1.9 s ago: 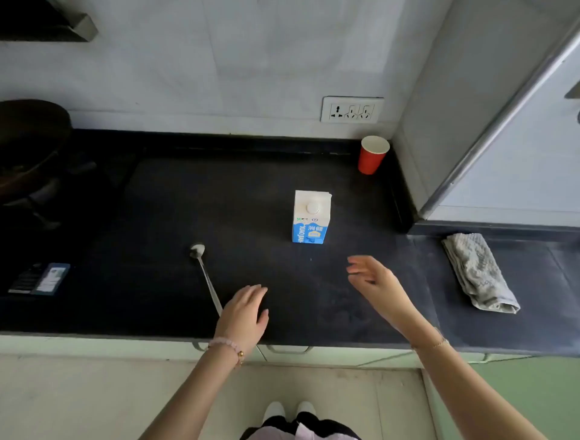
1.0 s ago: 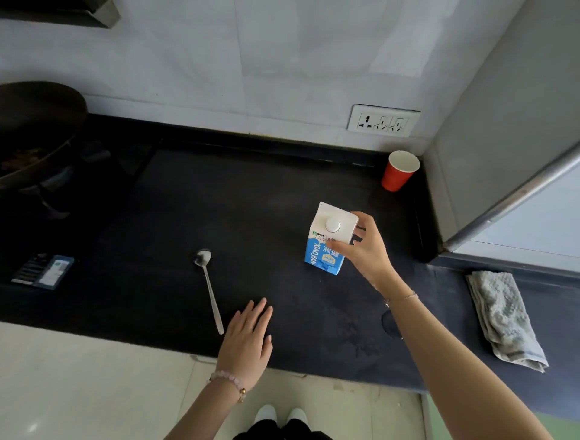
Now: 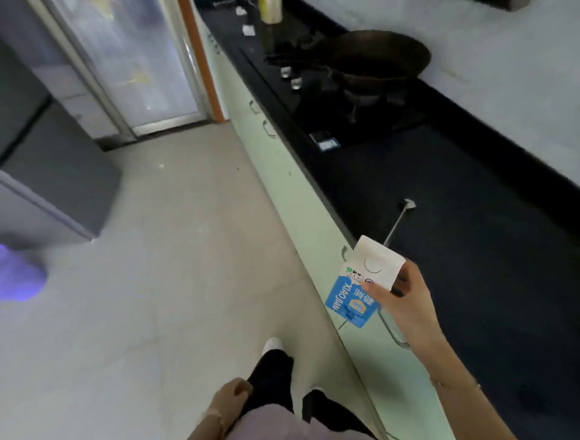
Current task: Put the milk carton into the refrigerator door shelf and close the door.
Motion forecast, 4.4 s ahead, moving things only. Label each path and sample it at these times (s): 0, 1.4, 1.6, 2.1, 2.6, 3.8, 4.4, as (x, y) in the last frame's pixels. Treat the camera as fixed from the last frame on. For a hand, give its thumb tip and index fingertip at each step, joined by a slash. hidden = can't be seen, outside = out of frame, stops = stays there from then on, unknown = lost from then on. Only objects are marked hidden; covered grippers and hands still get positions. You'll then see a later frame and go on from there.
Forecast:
blue and white milk carton: (364, 282) hidden hidden hidden outside outside (25, 8)
gray upper refrigerator door: (18, 100) (18, 100) (18, 100) (18, 100) outside outside outside

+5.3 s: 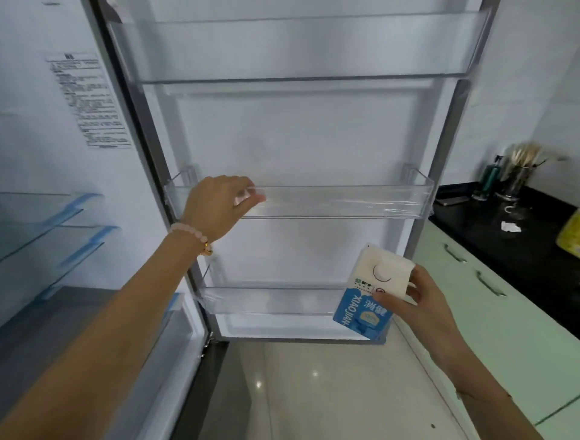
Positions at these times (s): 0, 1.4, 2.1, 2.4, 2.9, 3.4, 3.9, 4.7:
blue and white milk carton: (373, 292) (323, 258) (334, 263) (334, 263) (334, 263) (334, 263) (334, 263) hidden
gray upper refrigerator door: (299, 154) (297, 150) (297, 150) (297, 150) (301, 158) (305, 204) (254, 251) (33, 235)
left hand: (265, 191)/(252, 194) (274, 183)/(264, 186) (274, 184)/(261, 191) (278, 188)/(258, 193) (264, 195)/(244, 200) (313, 378)/(299, 338) outside outside
right hand: (376, 296)/(390, 265) (326, 264)/(327, 239) (405, 219)/(402, 211) (434, 167)/(426, 164) (453, 161)/(424, 168) (477, 228)/(463, 225) outside outside

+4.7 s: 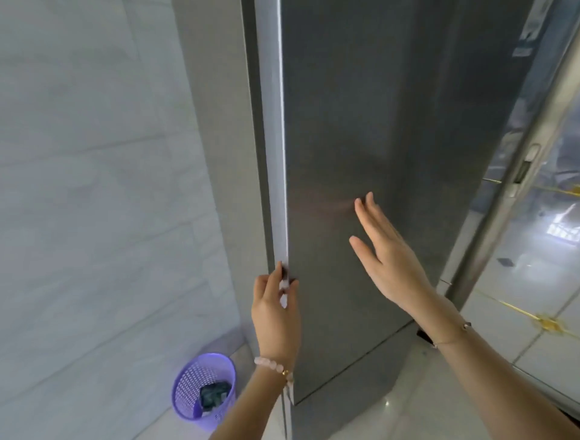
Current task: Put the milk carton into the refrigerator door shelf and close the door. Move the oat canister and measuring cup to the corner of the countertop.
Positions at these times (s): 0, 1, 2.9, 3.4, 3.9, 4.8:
gray upper refrigerator door: (381, 163) (333, 190) hidden hidden hidden hidden

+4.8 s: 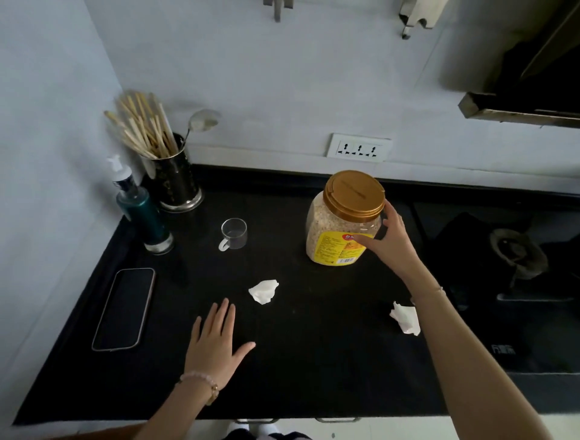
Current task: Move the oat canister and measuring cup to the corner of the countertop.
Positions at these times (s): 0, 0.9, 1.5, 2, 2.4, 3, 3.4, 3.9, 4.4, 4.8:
oat canister with gold lid and yellow label: (344, 220) (341, 232) (348, 239) (408, 314) (407, 319) (440, 364) outside hidden hidden hidden
small clear measuring cup: (234, 234) (234, 234) (234, 234) (234, 234) (234, 233) (297, 267) outside outside outside outside
left hand: (259, 336)/(232, 300) (256, 336)/(231, 306) (256, 338)/(232, 302) (239, 306)/(230, 290) (226, 244)/(221, 246) (282, 272)/(285, 278) (395, 439)/outside outside outside outside
right hand: (349, 238)/(376, 197) (333, 254)/(367, 209) (336, 243)/(379, 212) (399, 332)/(460, 295) (395, 335)/(460, 301) (428, 386)/(504, 359) outside unknown

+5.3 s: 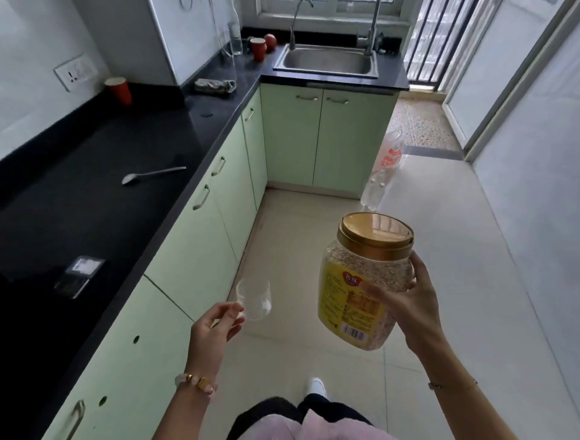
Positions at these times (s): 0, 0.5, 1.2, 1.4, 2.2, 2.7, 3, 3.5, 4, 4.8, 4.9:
oat canister with gold lid and yellow label: (365, 281) (321, 163) (232, 76) (204, 59) (113, 73) (87, 81) (84, 81) (83, 78) (85, 81) (90, 84) (90, 84)
small clear measuring cup: (254, 298) (255, 183) (195, 110) (174, 95) (105, 104) (85, 116) (75, 118) (76, 123) (77, 124) stops
left hand: (239, 306)/(244, 308) (246, 188)/(251, 192) (189, 117)/(195, 120) (170, 104)/(175, 106) (105, 114)/(110, 116) (85, 127)/(89, 127) (76, 128)/(77, 128) (76, 132)/(77, 135) (75, 134)/(73, 137) (156, 144)/(150, 145) (169, 155)/(162, 155)
right hand: (363, 293)/(394, 243) (318, 159)/(334, 142) (232, 68)/(237, 63) (205, 52)/(202, 48) (117, 73)/(101, 58) (102, 88)/(81, 70) (99, 81)/(82, 75) (99, 80)/(78, 68) (99, 81)/(80, 72) (171, 118)/(164, 119) (182, 126)/(172, 127)

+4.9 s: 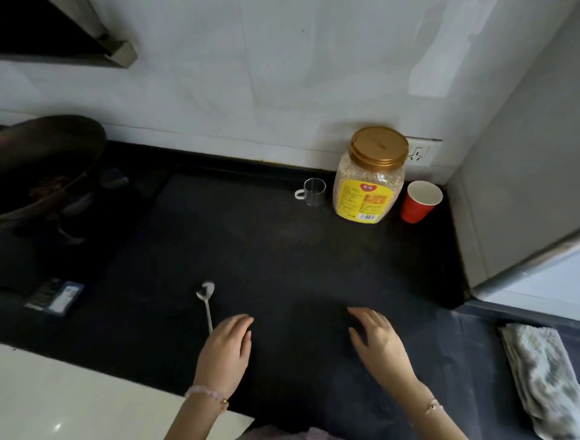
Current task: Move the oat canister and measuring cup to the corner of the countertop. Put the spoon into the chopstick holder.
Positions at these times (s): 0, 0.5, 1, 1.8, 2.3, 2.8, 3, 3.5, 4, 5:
long metal spoon: (208, 316) (208, 316) (219, 325) (286, 297) (289, 339) hidden hidden hidden outside hidden
left hand: (249, 338)/(254, 323) (272, 375)/(274, 348) (276, 394)/(283, 371) (268, 393)/(278, 373) (222, 409)/(228, 385) unknown
right hand: (351, 332)/(349, 312) (329, 334)/(326, 315) (199, 319)/(217, 315) (270, 284)/(270, 288) (270, 337)/(270, 343) unknown

